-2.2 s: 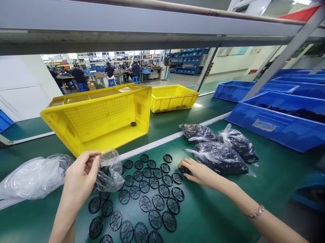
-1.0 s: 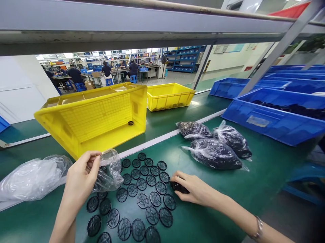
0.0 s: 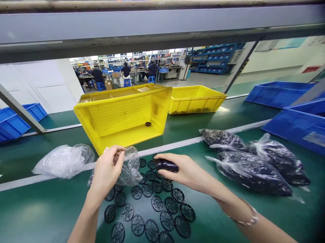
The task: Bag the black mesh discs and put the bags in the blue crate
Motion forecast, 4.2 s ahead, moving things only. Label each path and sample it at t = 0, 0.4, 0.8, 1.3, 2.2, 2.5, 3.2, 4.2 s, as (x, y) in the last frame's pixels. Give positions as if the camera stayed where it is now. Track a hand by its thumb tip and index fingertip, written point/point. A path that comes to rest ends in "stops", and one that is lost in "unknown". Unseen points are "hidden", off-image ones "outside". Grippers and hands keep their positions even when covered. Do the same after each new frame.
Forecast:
clear plastic bag of black discs: (126, 169) (120, 168) (117, 168) (119, 169) (121, 170) (120, 171) (119, 172) (117, 170)
stack of black mesh discs: (182, 226) (182, 226) (200, 219) (188, 206) (173, 225) outside hidden hidden
stack of black mesh discs: (157, 202) (157, 202) (157, 202) (157, 202) (157, 202) (157, 202) (157, 202) (172, 198)
left hand: (124, 153)/(125, 153) (113, 150)/(114, 148) (110, 150)/(110, 148) (112, 151)/(113, 149) (113, 151)/(114, 150) (113, 152)/(115, 150) (113, 154)/(117, 152) (109, 149)/(110, 149)
right hand: (161, 169)/(155, 158) (127, 166)/(121, 157) (198, 226)/(194, 218) (186, 211)/(177, 195) (176, 236)/(166, 224) outside/(162, 241) unknown

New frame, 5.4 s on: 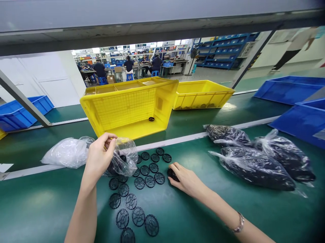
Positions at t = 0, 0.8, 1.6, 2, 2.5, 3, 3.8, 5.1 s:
clear plastic bag of black discs: (123, 158) (118, 161) (120, 159) (121, 159) (121, 159) (120, 158) (121, 161) (97, 157)
stack of black mesh discs: (167, 158) (167, 158) (161, 158) (166, 181) (156, 176) (147, 169) (146, 173) hidden
left hand: (115, 140)/(117, 140) (110, 140)/(112, 139) (112, 139)/(114, 139) (113, 140)/(115, 140) (112, 140)/(114, 139) (112, 139)/(114, 139) (114, 141)/(117, 141) (85, 126)/(83, 126)
right hand: (170, 175)/(169, 171) (163, 158)/(163, 152) (161, 164)/(156, 158) (165, 185)/(159, 178) (155, 179)/(149, 172) (146, 174)/(142, 167) (149, 176)/(139, 167) (93, 144)/(94, 140)

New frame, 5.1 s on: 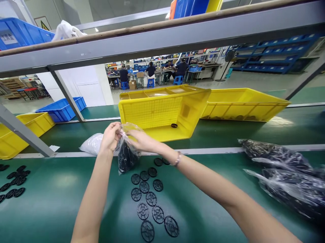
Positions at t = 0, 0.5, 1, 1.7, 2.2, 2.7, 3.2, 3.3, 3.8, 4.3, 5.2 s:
clear plastic bag of black discs: (128, 151) (110, 164) (110, 174) (110, 175) (114, 178) (108, 175) (107, 178) (108, 178) (106, 181) (106, 181) (97, 184)
stack of black mesh discs: (167, 161) (171, 162) (153, 172) (147, 176) (129, 161) hidden hidden hidden hidden hidden hidden
stack of black mesh discs: (144, 187) (144, 187) (144, 187) (144, 187) (144, 187) (144, 187) (151, 197) (155, 199) (174, 225) (160, 215) hidden
stack of black mesh discs: (143, 211) (143, 211) (143, 211) (143, 211) (143, 211) (143, 211) (143, 211) (143, 211) (143, 211) (143, 211) (137, 218)
left hand: (121, 124)/(119, 124) (92, 131)/(93, 130) (91, 143)/(93, 143) (94, 144)/(94, 143) (112, 147)/(113, 147) (99, 143)/(100, 143) (94, 144)/(94, 143) (94, 144)/(94, 143) (92, 146)/(91, 144) (92, 145)/(92, 144) (81, 148)/(82, 146)
right hand: (127, 140)/(125, 137) (166, 164)/(165, 157) (153, 176)/(148, 169) (149, 181)/(141, 173) (125, 169)/(122, 160) (140, 177)/(138, 173) (151, 202)/(148, 194) (152, 198)/(149, 191) (171, 229)/(165, 216) (160, 222)/(155, 211) (141, 225)/(132, 212)

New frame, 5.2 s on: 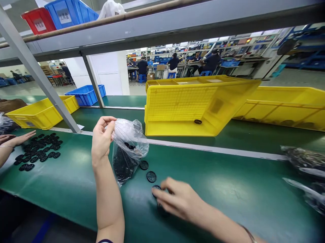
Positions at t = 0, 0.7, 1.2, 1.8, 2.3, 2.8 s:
clear plastic bag of black discs: (128, 154) (130, 154) (129, 152) (133, 159) (152, 156) (230, 190)
stack of black mesh discs: (157, 192) (161, 193) (145, 164) hidden hidden hidden
left hand: (116, 120)/(116, 120) (118, 120)/(118, 120) (117, 120)/(117, 120) (131, 125)/(129, 124) (147, 116)/(141, 115) (175, 144)/(174, 145)
right hand: (161, 198)/(153, 187) (158, 192)/(157, 184) (143, 170)/(141, 163) (120, 149)/(122, 144) (179, 141)/(178, 141) (269, 162)/(252, 157)

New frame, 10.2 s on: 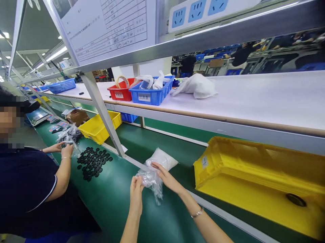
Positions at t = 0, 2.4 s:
bundle of empty plastic bags: (159, 164) (192, 209)
empty clear plastic bag: (150, 182) outside
left hand: (140, 176)/(142, 180) outside

